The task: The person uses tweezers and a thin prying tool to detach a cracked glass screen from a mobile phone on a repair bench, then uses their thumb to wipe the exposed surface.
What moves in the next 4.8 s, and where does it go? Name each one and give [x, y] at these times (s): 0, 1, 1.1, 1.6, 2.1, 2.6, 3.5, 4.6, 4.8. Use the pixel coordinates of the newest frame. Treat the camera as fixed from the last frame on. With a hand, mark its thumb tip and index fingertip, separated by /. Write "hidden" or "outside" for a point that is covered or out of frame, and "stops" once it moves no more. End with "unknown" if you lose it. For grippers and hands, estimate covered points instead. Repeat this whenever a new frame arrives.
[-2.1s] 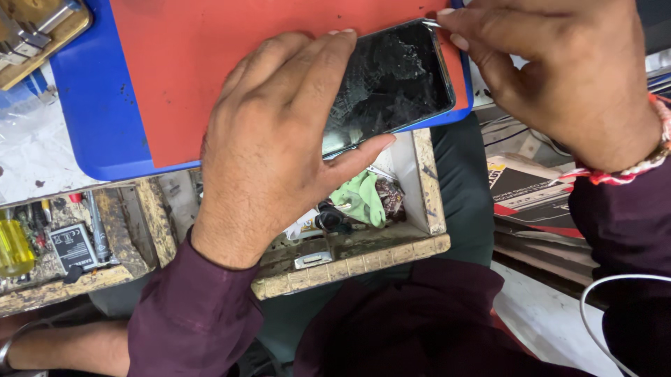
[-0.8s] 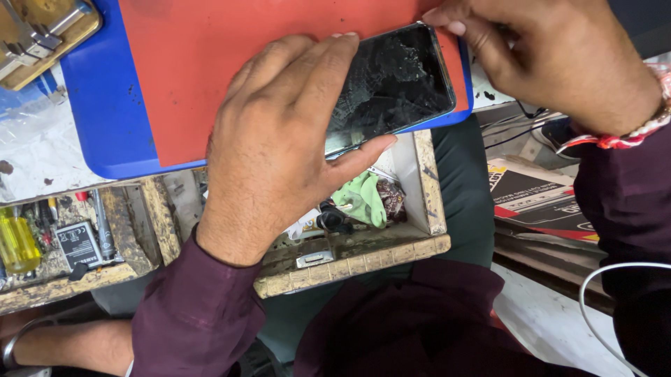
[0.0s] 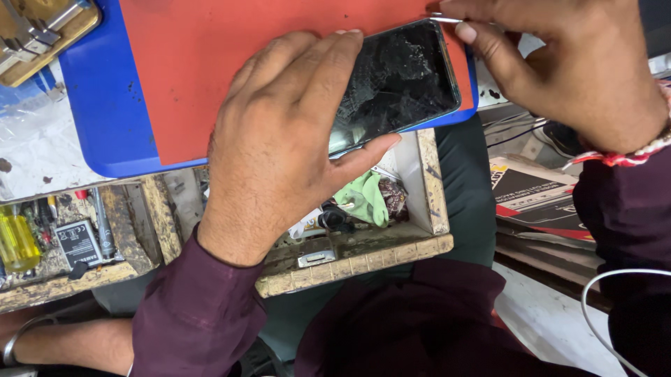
metal tweezers: [477, 24] [474, 28] [474, 28] [477, 19] [500, 18] [490, 195] [486, 27] [548, 86] [521, 88]
left hand: [390, 140]/[349, 33] [392, 139]/[348, 35] [392, 139]/[349, 35] [394, 140]/[350, 36] [396, 141]/[351, 33] [413, 181]/[413, 174] [392, 130]/[361, 77] [387, 130]/[358, 80] [392, 133]/[359, 76]
right hand: [478, 25]/[460, 11] [472, 32]/[474, 33] [471, 35]/[474, 34] [470, 31]/[472, 30] [485, 37]/[489, 35] [457, 185]/[463, 167] [450, 35]/[458, 29] [494, 84]/[501, 77] [475, 88]/[477, 91]

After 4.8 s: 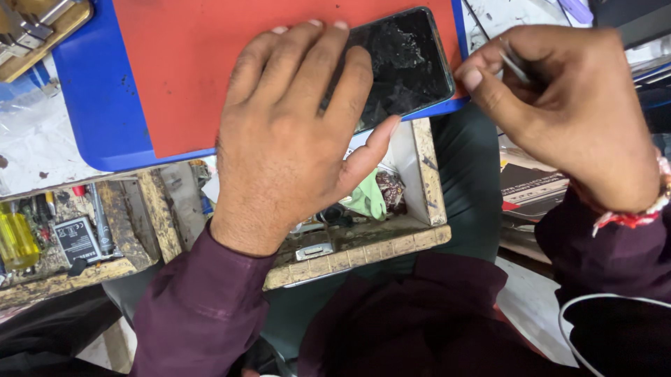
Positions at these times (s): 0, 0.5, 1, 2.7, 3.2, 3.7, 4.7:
teal smartphone with cracked screen: [343, 83] [341, 80] [343, 80] [340, 81] [340, 83] [342, 85] [357, 95]
metal tweezers: [517, 68] [511, 55] [501, 54] outside outside outside [452, 10]
left hand: [384, 118]/[348, 59] [387, 120]/[345, 55] [387, 122]/[346, 57] [392, 120]/[349, 55] [392, 119]/[348, 53] [395, 121]/[348, 55] [390, 130]/[355, 69]
right hand: [469, 70]/[472, 73] [460, 77]/[465, 79] [458, 68]/[475, 75] [449, 5]/[451, 14] unknown

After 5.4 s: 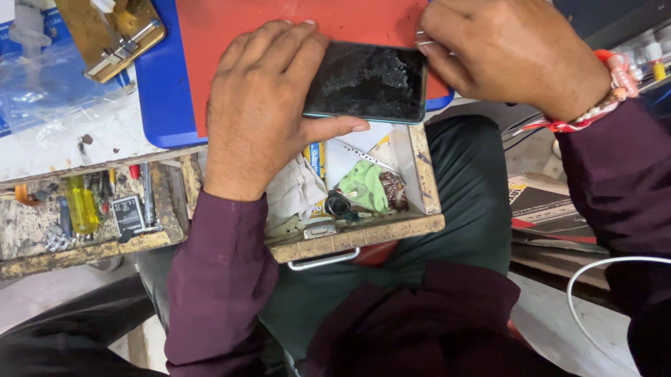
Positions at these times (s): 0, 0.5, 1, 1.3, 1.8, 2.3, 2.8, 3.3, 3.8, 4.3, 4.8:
teal smartphone with cracked screen: [335, 80] [346, 70] [381, 21] [347, 55] [358, 71] [353, 69] [348, 69] [347, 72] stops
metal tweezers: [435, 45] [473, 31] [518, 68] [470, 107] [493, 45] outside outside outside outside [415, 2] [419, 3]
left hand: [356, 129]/[315, 42] [364, 126]/[334, 11] [390, 102]/outside [346, 55]/outside [370, 59]/[389, 38] [363, 61]/[378, 51] [356, 58]/[372, 43] [357, 54]/[373, 39] [356, 56]/[367, 31] [349, 52]/[354, 24] [350, 55]/[358, 24]
right hand: [429, 45]/[443, 36] [429, 51]/[428, 39] [474, 51]/[469, 40] [433, 98]/[422, 88] [448, 19]/[440, 22] outside outside outside [371, 2]/outside [372, 14]/outside [374, 21]/outside

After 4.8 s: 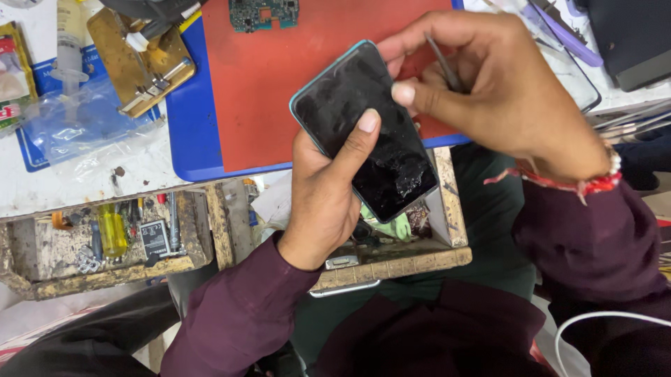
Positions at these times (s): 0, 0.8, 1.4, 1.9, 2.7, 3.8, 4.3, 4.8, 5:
teal smartphone with cracked screen: [365, 130] [365, 131] [368, 130] [373, 127] [376, 92] [381, 98] [382, 96] stops
metal tweezers: [445, 65] [439, 66] [442, 60] [445, 68] [461, 24] [473, 81] [485, 76] [484, 55] [479, 87]
left hand: [373, 116]/[382, 78] [375, 115]/[382, 92] [376, 115]/[385, 89] [384, 109]/[385, 73] [391, 70]/[399, 35] [398, 70]/[405, 31] [399, 69]/[403, 42] [397, 70]/[400, 44] [396, 71]/[405, 37]
right hand: [398, 82]/[386, 57] [391, 82]/[381, 64] [383, 68]/[380, 59] [393, 65]/[389, 53] [409, 19]/[409, 29] [426, 79]/[418, 38] [426, 55]/[420, 31] [421, 59]/[420, 30] [430, 93]/[427, 37]

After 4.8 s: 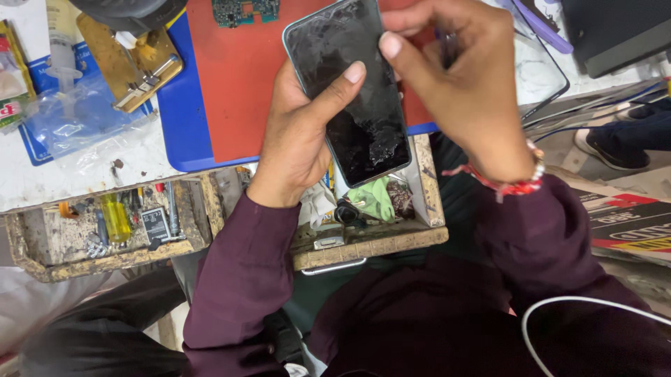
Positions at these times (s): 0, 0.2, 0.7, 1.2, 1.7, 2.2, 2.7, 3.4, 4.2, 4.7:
teal smartphone with cracked screen: [348, 90] [347, 88] [349, 93] [350, 92] [346, 93] [341, 91] stops
metal tweezers: [447, 48] [441, 80] [442, 103] [449, 97] [449, 76] [443, 73] [504, 26] hidden hidden hidden
left hand: [360, 66]/[365, 38] [358, 67]/[368, 31] [357, 70]/[366, 31] [358, 68]/[359, 31] [356, 68]/[360, 35] [352, 67]/[355, 32] [340, 58]/[350, 26] [347, 66]/[345, 32] [343, 70]/[328, 34] [346, 69]/[335, 36]
right hand: [386, 54]/[382, 24] [395, 88]/[389, 31] [397, 90]/[389, 32] [393, 87]/[385, 45] [397, 77]/[388, 33] [392, 87]/[379, 30] [455, 34]/[463, 3] [396, 5]/[374, 13] outside outside/[368, 8]

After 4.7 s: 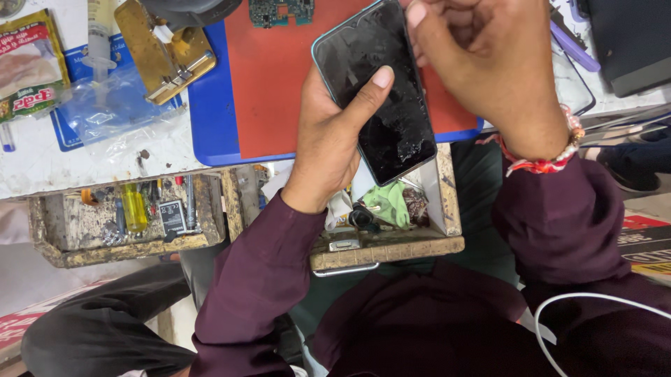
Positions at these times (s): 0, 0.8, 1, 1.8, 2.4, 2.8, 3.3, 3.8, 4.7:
teal smartphone with cracked screen: [375, 91] [376, 92] [377, 88] [379, 85] [366, 80] [363, 75] [361, 78] stops
left hand: [387, 74]/[378, 43] [384, 78]/[372, 36] [384, 73]/[375, 35] [386, 67]/[382, 28] [365, 61]/[358, 18] [358, 58]/[350, 18] [359, 59]/[356, 25] stops
right hand: [419, 11]/[414, 19] [395, 10]/[404, 32] [404, 55]/[404, 60] [409, 68]/[399, 36] [426, 98]/[410, 58] [429, 63]/[427, 60] [412, 83]/[404, 66] stops

